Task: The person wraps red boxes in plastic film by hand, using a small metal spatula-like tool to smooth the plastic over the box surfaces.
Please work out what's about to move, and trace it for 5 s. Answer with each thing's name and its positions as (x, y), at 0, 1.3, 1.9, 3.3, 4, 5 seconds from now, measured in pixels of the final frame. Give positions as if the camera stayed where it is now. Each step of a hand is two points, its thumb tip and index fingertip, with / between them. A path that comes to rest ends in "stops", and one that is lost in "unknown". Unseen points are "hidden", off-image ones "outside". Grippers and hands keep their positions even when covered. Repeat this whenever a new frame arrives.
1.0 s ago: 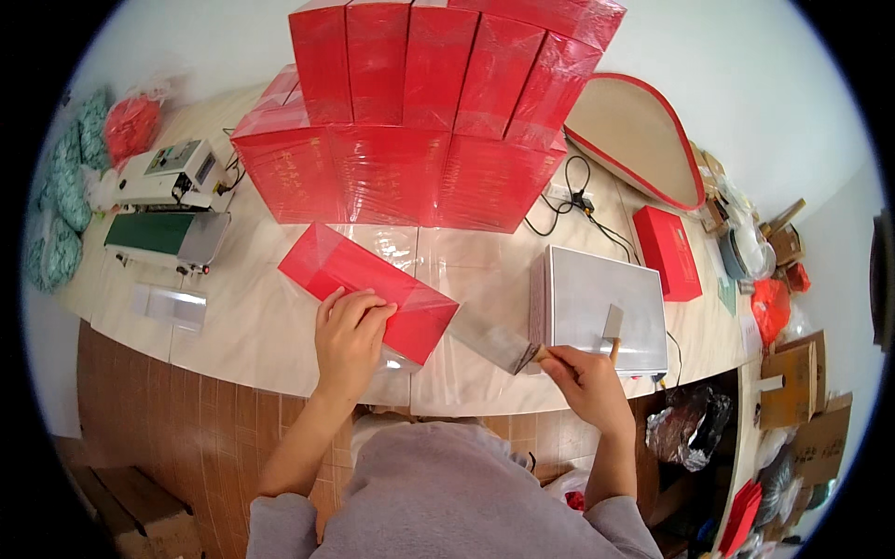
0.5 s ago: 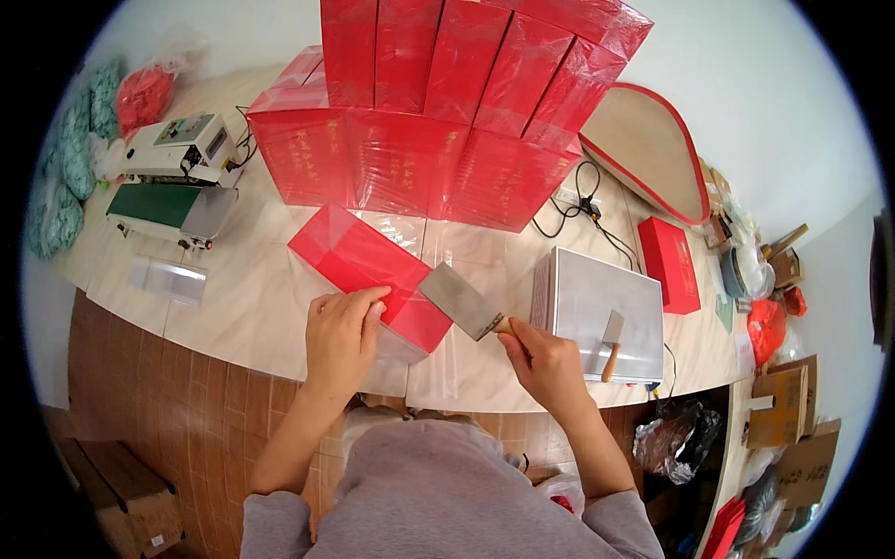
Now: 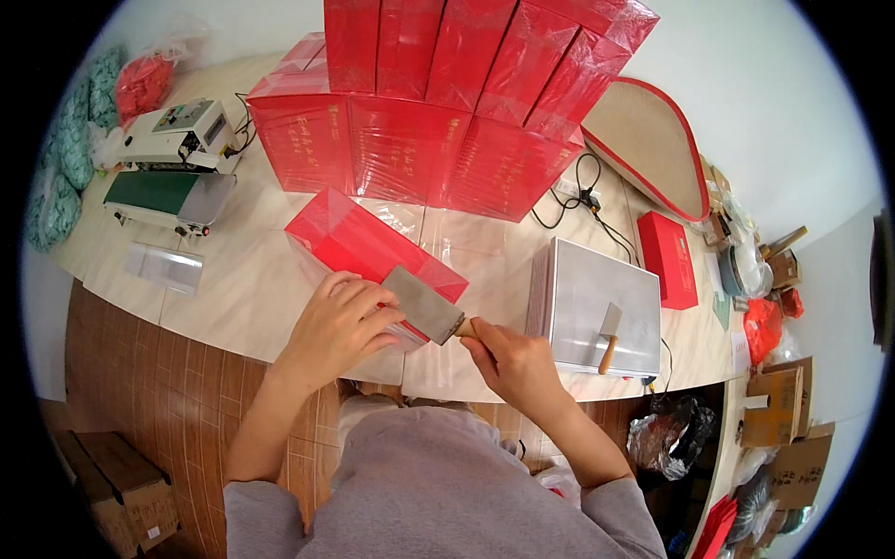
metal spatula with wide blade and wooden handle: (429, 309) (404, 337) (434, 320) (330, 245) (391, 280) (438, 312)
red box in clear plastic film: (375, 264) (374, 263) (377, 267) (365, 284) (376, 270) (388, 272)
left hand: (391, 339)/(394, 317) (415, 289)/(405, 275) (416, 239)/(420, 234) (305, 264)/(315, 248) (292, 242)/(318, 234) (293, 234)/(306, 218)
right hand: (466, 343)/(473, 326) (447, 367)/(454, 352) (472, 357)/(480, 349) (369, 262)/(375, 256) (431, 304)/(437, 296) (481, 347)/(488, 334)

